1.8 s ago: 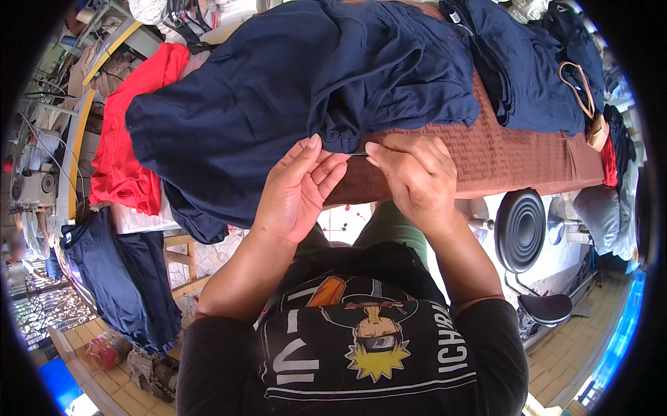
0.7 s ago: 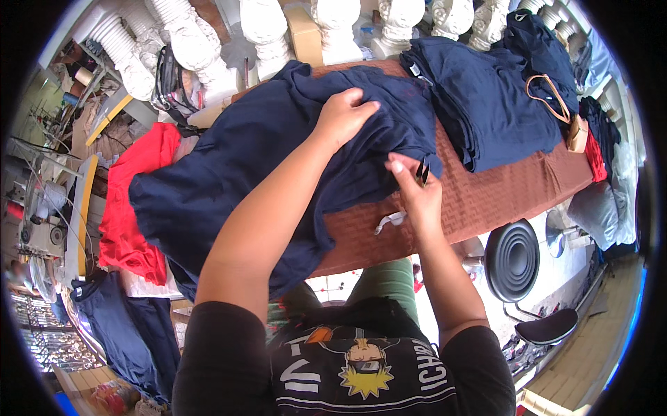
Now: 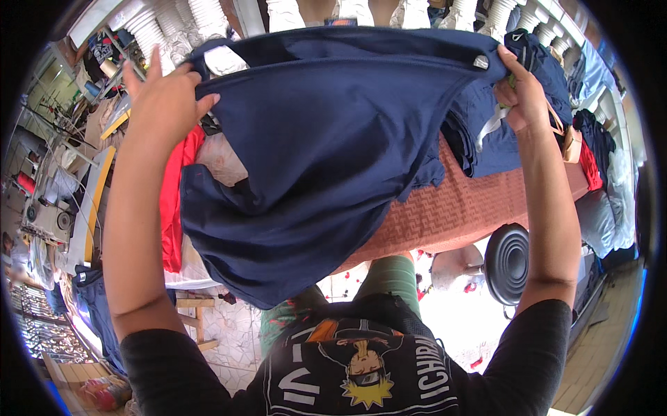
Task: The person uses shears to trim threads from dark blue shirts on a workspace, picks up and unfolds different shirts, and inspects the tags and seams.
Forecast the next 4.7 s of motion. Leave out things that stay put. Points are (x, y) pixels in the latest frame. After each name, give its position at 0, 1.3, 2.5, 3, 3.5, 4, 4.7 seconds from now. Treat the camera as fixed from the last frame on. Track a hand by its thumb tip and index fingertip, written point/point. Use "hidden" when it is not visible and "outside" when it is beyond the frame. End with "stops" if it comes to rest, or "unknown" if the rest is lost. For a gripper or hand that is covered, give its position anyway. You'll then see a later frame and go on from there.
navy blue T-shirt: (313, 146) (335, 188) (327, 191) (327, 190) (321, 185) (318, 179) (325, 193)
left hand: (214, 96)/(191, 82) (388, 207)/(388, 199) (384, 196)/(385, 195) (387, 191)/(386, 193) (386, 192)/(383, 191) (385, 206)/(381, 200) (383, 196)/(380, 193)
right hand: (500, 47)/(500, 59) (403, 207)/(404, 198) (403, 210)/(403, 200) (402, 211)/(401, 202) (403, 209)/(403, 202) (407, 201)/(408, 193) (404, 205)/(403, 197)

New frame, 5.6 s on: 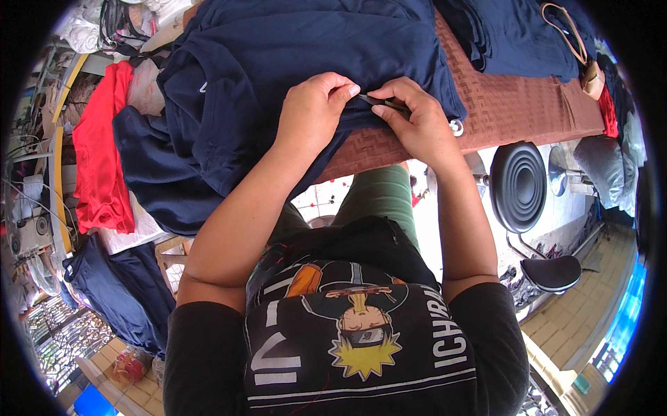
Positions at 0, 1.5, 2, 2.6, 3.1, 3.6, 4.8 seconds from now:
navy blue T-shirt: (266, 94) (251, 101) (251, 110) (267, 100) (267, 103) (266, 100) (277, 120)
black and yellow thread snips: (386, 103) (380, 94) (393, 100) (405, 106) (413, 105) (400, 103) (472, 85)
left hand: (355, 89)/(346, 86) (338, 117)/(342, 104) (311, 160)/(308, 155) (362, 112)/(366, 95) (367, 106)/(366, 97) (360, 100)/(364, 93) (249, 139)/(245, 130)
right hand: (376, 108)/(375, 95) (364, 96)/(366, 86) (370, 99)/(379, 94) (378, 111)/(382, 107) (405, 115)/(405, 97) (388, 109)/(389, 98) (460, 70)/(462, 51)

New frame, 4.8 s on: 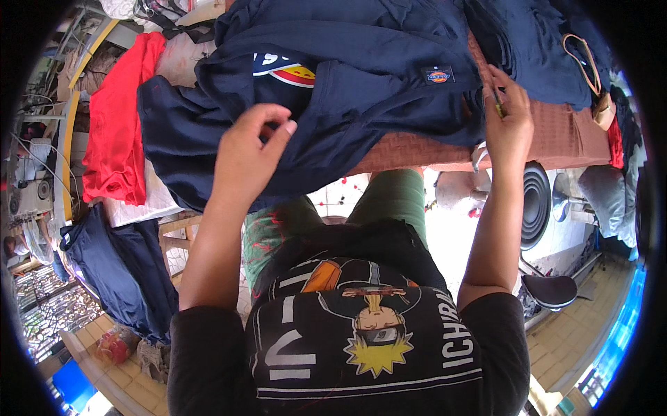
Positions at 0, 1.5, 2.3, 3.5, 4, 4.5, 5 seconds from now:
navy blue T-shirt: (318, 109) (295, 100) (305, 108) (306, 95) (305, 96) (288, 95) (280, 96)
black and yellow thread snips: (497, 103) (382, 128) (413, 120) (400, 126) (400, 131) (408, 129) (410, 133)
left hand: (288, 123)/(284, 114) (345, 124)/(349, 122) (315, 216)/(313, 215) (359, 153)/(358, 146) (366, 127)/(362, 125) (362, 112)/(361, 115) (368, 117)/(368, 120)
right hand: (488, 88)/(492, 71) (379, 135)/(375, 123) (402, 128)/(402, 107) (376, 124)/(382, 123) (380, 130)/(382, 119) (386, 128)/(389, 115) (401, 142)/(404, 124)

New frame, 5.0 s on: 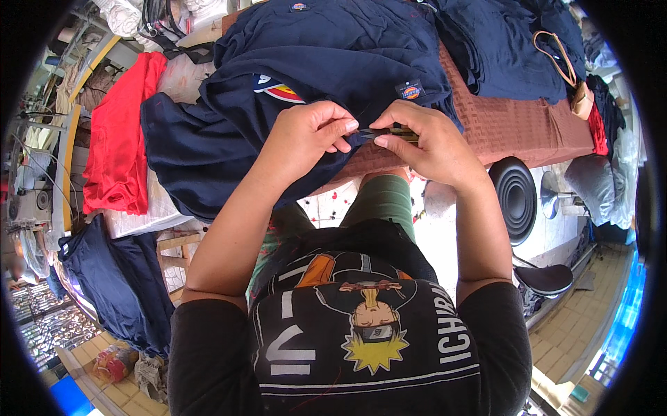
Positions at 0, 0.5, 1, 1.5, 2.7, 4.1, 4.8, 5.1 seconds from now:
navy blue T-shirt: (276, 106) (280, 107) (273, 106) (312, 145) (280, 112) (284, 112) stops
black and yellow thread snips: (388, 133) (385, 138) (380, 128) (427, 112) (356, 140) (373, 143) (386, 121) (374, 143)
left hand: (351, 123)/(352, 126) (354, 130)/(355, 130) (347, 118)/(347, 115) (312, 115)/(329, 135) (335, 131)/(330, 125) (342, 122)/(339, 125) (350, 137)/(346, 139) (348, 138)/(347, 139)
right hand: (381, 141)/(382, 126) (377, 145)/(381, 135) (370, 136)/(374, 120) (413, 117)/(418, 102) (333, 147)/(339, 135) (366, 152)/(361, 141) (359, 126)/(359, 130) (367, 150)/(366, 139)

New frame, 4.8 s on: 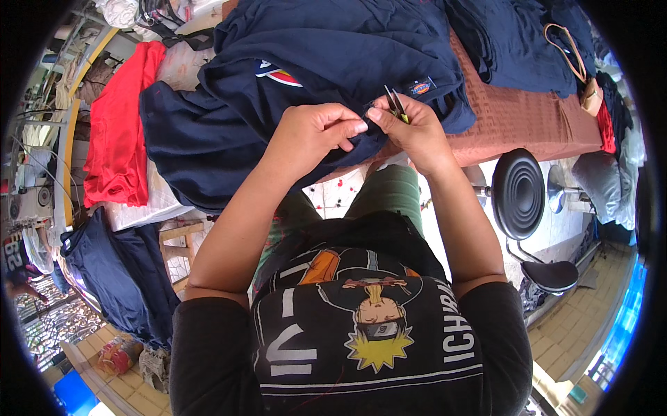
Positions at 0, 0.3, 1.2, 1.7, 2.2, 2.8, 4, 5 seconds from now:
navy blue T-shirt: (290, 98) (291, 100) (295, 98) (314, 109) (324, 98) (278, 88) (280, 85) (339, 67)
black and yellow thread snips: (397, 107) (384, 130) (385, 138) (410, 121) (413, 101) (433, 72) outside (483, 122)
left hand: (358, 123)/(354, 125) (356, 124)/(355, 125) (362, 125)/(360, 126) (293, 111)/(301, 125) (321, 109)/(317, 87) (310, 90)/(331, 124) (220, 18)/outside (334, 142)/(339, 131)
right hand: (368, 112)/(368, 116) (376, 137)/(376, 126) (377, 149)/(375, 137) (395, 130)/(389, 109) (383, 106)/(384, 102) (395, 68)/(404, 80) outside (456, 113)/(455, 104)

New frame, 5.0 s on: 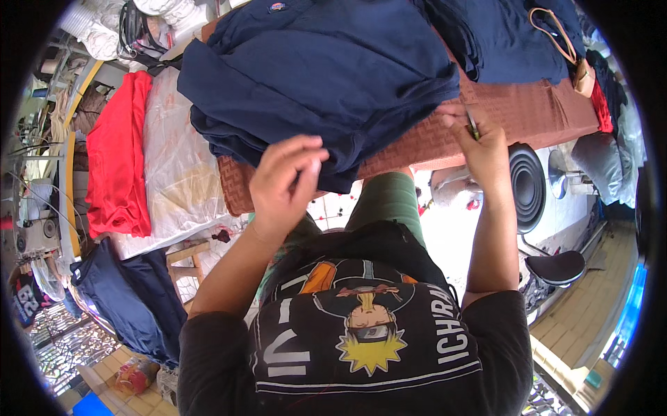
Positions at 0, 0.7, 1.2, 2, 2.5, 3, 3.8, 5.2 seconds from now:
black and yellow thread snips: (472, 126) (392, 140) (405, 135) (394, 137) (382, 144) (403, 138) (383, 142) (386, 150)
left hand: (320, 165)/(324, 154) (349, 143)/(349, 126) (355, 147)/(355, 122) (360, 137)/(353, 133) (357, 135)/(350, 131) (313, 116)/(326, 134) (358, 150)/(355, 146) (361, 142)/(352, 141)
right hand: (443, 120)/(442, 109) (371, 143)/(373, 137) (379, 138)/(376, 134) (383, 144)/(385, 130) (379, 152)/(377, 139) (376, 147)/(378, 132) (367, 147)/(371, 137) (379, 160)/(378, 146)

